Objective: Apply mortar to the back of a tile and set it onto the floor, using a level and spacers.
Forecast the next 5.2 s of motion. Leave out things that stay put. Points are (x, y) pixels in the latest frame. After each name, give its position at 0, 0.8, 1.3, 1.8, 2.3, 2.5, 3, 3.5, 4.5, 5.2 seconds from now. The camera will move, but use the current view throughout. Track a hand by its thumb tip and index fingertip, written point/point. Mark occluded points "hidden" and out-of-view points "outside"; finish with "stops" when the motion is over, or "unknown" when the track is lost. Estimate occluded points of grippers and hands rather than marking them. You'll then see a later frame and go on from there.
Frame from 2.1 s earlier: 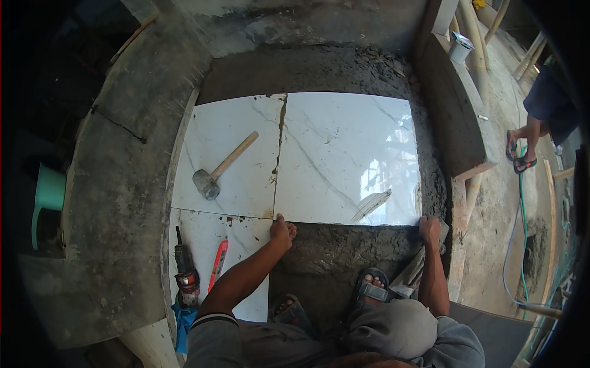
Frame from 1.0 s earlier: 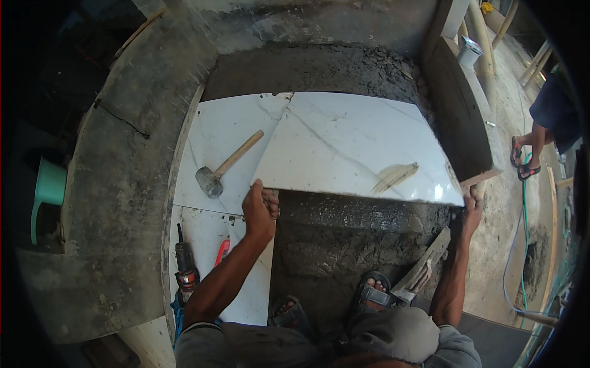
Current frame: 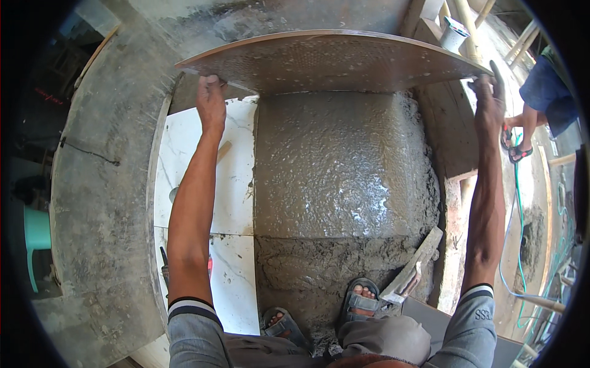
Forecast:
large marble-look tile with brown textured back: (339, 63) (318, 114) (283, 200) (271, 203) (271, 209) (268, 207) (269, 205) (268, 210) (255, 237) (255, 237)
left hand: (212, 76)/(218, 72) (152, 32)/(173, 40) (165, 168)/(179, 175) (161, 177)/(172, 186) (164, 187)/(171, 197) (161, 183)/(168, 193) (162, 183)/(164, 195) (162, 184)/(160, 198) (229, 309)/(223, 300) outside

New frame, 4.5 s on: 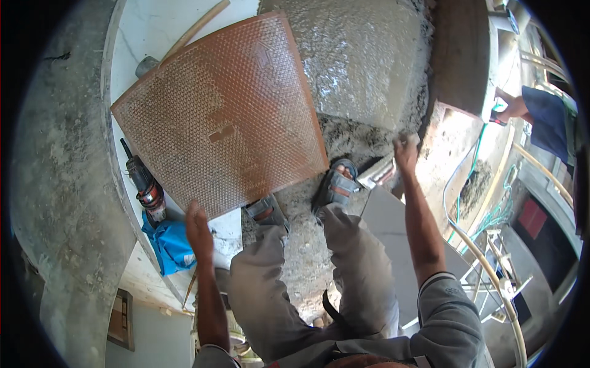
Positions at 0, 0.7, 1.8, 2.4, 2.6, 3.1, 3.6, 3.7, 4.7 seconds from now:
small dark mortar bucket: (208, 317) (208, 317) (210, 299) (195, 305) (198, 313) (204, 328) (206, 331) (208, 332) (204, 322)
wooden-handled trowel: (198, 312) (198, 312) (202, 306) (212, 305) (204, 305) (228, 329) (215, 329) (218, 329) (204, 313)
left hand: (200, 211)/(192, 202) (258, 314)/(261, 312) (227, 295)/(233, 287) (214, 295)/(206, 292) (219, 302)/(208, 296) (221, 315)/(207, 303) (215, 316)/(198, 302) (217, 316)/(200, 302) (208, 309)/(190, 293)
right hand: (394, 140)/(400, 133) (349, 211)/(349, 206) (216, 293)/(207, 287) (233, 297)/(225, 288) (227, 300)/(218, 289) (260, 321)/(245, 314) (255, 316)/(232, 309) (261, 319)/(237, 310) (252, 301)/(226, 293)

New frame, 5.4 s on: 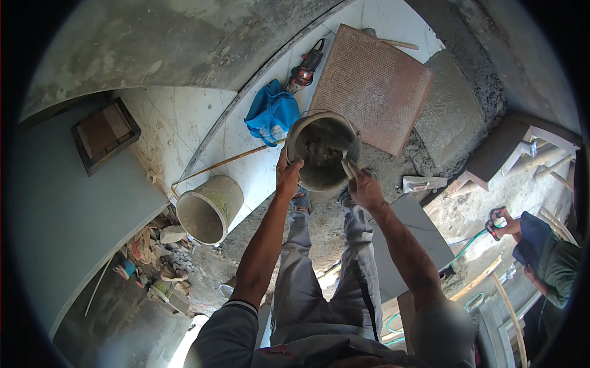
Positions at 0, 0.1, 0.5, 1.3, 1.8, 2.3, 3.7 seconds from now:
small dark mortar bucket: (323, 152) (324, 153) (330, 158) (342, 150) (344, 143) (355, 139) (367, 109)
wooden-handled trowel: (342, 155) (344, 160) (357, 160) (350, 175) (361, 151) (371, 149) (362, 125)
left hand: (302, 163)/(296, 141) (302, 163)/(295, 141) (310, 169)/(303, 148) (322, 159)/(315, 136) (328, 153)/(318, 131) (336, 150)/(328, 126) (351, 107)/(349, 92)
right hand: (353, 181)/(350, 161) (354, 189)/(351, 169) (365, 195)/(362, 173) (367, 201)/(360, 182) (366, 180)/(366, 158) (375, 180)/(375, 159) (379, 143)/(375, 135)

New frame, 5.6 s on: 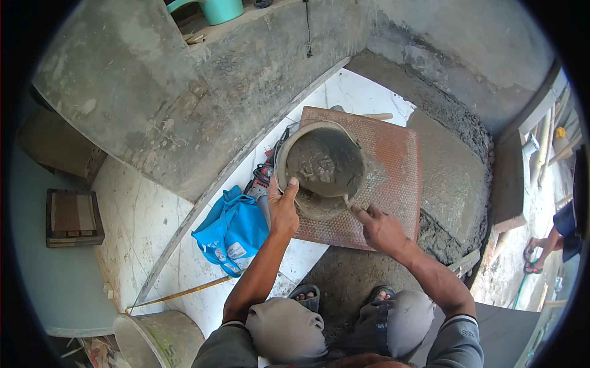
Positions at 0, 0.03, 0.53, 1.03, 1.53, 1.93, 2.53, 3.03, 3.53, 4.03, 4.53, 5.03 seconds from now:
small dark mortar bucket: (321, 169) (321, 169) (322, 169) (322, 171) (318, 169) (321, 162) (326, 169) (328, 173) (311, 170) (307, 163) (306, 161) (323, 165)
wooden-handled trowel: (339, 194) (339, 193) (334, 189) (342, 185) (343, 183) (348, 169) (337, 190) (338, 205) (373, 177) (389, 168) (394, 163) (342, 173)
left hand: (296, 179)/(285, 164) (296, 179)/(285, 164) (299, 178)/(288, 163) (302, 179)/(292, 164) (297, 176)/(286, 162) (311, 171)/(297, 157) (302, 173)/(294, 156) (303, 176)/(294, 162) (281, 179)/(275, 168) (281, 175)/(274, 163) (280, 173)/(272, 161) (297, 176)/(289, 162)
right hand: (369, 224)/(358, 200) (371, 225)/(359, 202) (366, 219)/(350, 197) (370, 218)/(359, 196) (373, 213)/(360, 191) (362, 197)/(363, 179) (365, 206)/(363, 203) (369, 213)/(359, 212) (409, 198)/(399, 192) (407, 198)/(405, 183) (405, 205)/(407, 185) (378, 212)/(373, 189)

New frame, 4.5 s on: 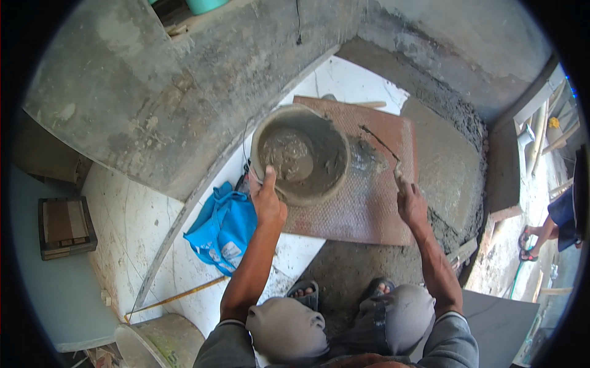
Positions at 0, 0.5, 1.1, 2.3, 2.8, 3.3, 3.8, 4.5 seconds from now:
small dark mortar bucket: (300, 155) (323, 159) (326, 161) (323, 156) (331, 156) (342, 159) (298, 153) (147, 272)
wooden-handled trowel: (390, 153) (337, 165) (341, 173) (347, 160) (333, 182) (337, 189) (388, 162) (383, 149)
left hand: (272, 168)/(263, 155) (291, 171)/(282, 156) (294, 169)/(284, 153) (309, 166)/(291, 150) (307, 159)/(294, 143) (305, 159)/(295, 144) (256, 163)/(249, 153) (128, 306)/(125, 292)
right hand: (403, 196)/(404, 175) (376, 205)/(371, 181) (373, 209)/(364, 188) (365, 191)/(366, 176) (357, 200)/(355, 195) (373, 199)/(362, 197) (426, 187)/(415, 182) (399, 183)/(400, 167)

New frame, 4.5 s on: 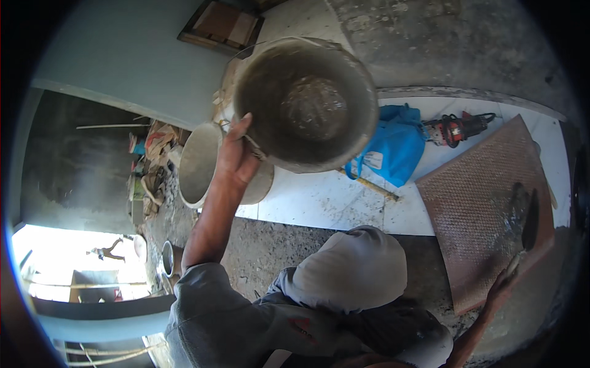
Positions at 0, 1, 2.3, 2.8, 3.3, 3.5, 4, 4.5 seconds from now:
small dark mortar bucket: (305, 105) (265, 251) hidden hidden hidden hidden hidden hidden
wooden-handled trowel: (527, 235) (516, 235) (509, 204) (498, 219) (519, 174) (514, 184) (528, 209) (529, 235)
left hand: (247, 115)/(256, 102) (381, 251)/(373, 238) (376, 251)/(364, 240) (372, 252)/(360, 249) (377, 248)/(365, 239) (373, 243)/(362, 234) (357, 226)/(350, 223) (349, 219)/(345, 220)
right hand: (507, 270)/(519, 262) (504, 262)/(504, 256) (511, 236)/(510, 235) (500, 246)/(506, 233) (520, 200)/(526, 192) (519, 217)/(518, 213) (522, 233)/(527, 228) (518, 266)/(526, 263)

